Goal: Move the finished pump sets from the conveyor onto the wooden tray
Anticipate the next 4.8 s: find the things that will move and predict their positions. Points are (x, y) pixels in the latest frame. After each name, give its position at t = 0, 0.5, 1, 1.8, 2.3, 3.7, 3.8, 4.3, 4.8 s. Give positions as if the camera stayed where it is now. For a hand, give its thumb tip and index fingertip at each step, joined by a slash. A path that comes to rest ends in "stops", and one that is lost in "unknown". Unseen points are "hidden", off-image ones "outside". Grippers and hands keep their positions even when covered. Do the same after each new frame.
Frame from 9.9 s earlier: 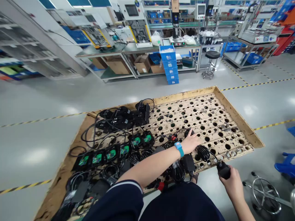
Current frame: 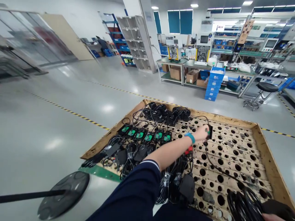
pump set with green-faced controller: (208, 153) (178, 137) (179, 141) (178, 139) (176, 140) (172, 139) (167, 140) stops
black power adapter with coiled cable: hidden (213, 182) (205, 179) (207, 184) (211, 183) hidden hidden hidden hidden

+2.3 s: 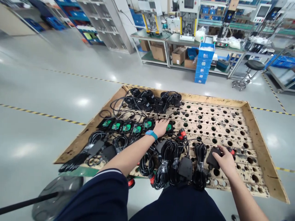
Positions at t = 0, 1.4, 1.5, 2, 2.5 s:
pump set with green-faced controller: (169, 127) (164, 127) (159, 129) (158, 128) (157, 129)
left hand: (165, 127)/(170, 121) (162, 134)/(158, 120) (162, 134)/(158, 120) (161, 135)/(158, 122) (155, 137)/(151, 123)
right hand: (214, 152)/(216, 146) (167, 134)/(165, 120) (164, 136)/(162, 121) (162, 137)/(163, 121) (162, 136)/(164, 122)

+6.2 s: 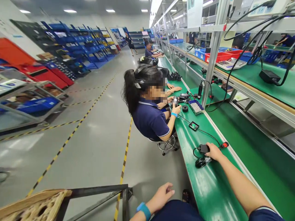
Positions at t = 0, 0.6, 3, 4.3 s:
black power adapter with coiled cable: (203, 153) (218, 164) (161, 167) hidden
right hand: (207, 154)/(205, 147) (220, 174)/(223, 166) (157, 174)/(166, 171) (218, 175)/(220, 175)

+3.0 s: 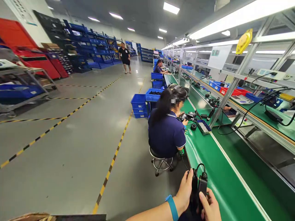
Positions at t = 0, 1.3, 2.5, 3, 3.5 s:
pump set with green-faced controller: hidden outside outside (273, 209) (279, 211)
left hand: (191, 169)/(196, 174) (211, 174)/(211, 164) (204, 177)/(204, 175) (213, 185)/(208, 183) (245, 215)/(241, 204)
right hand: (200, 192)/(199, 190) (236, 201)/(237, 201) outside (258, 210)/(261, 213) (270, 219)/outside

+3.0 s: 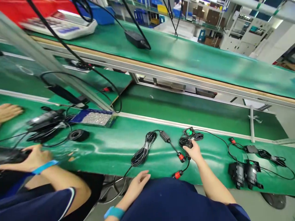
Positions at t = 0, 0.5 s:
left hand: (150, 175)/(149, 172) (179, 165)/(177, 153)
right hand: (185, 144)/(187, 142) (191, 144)/(192, 144)

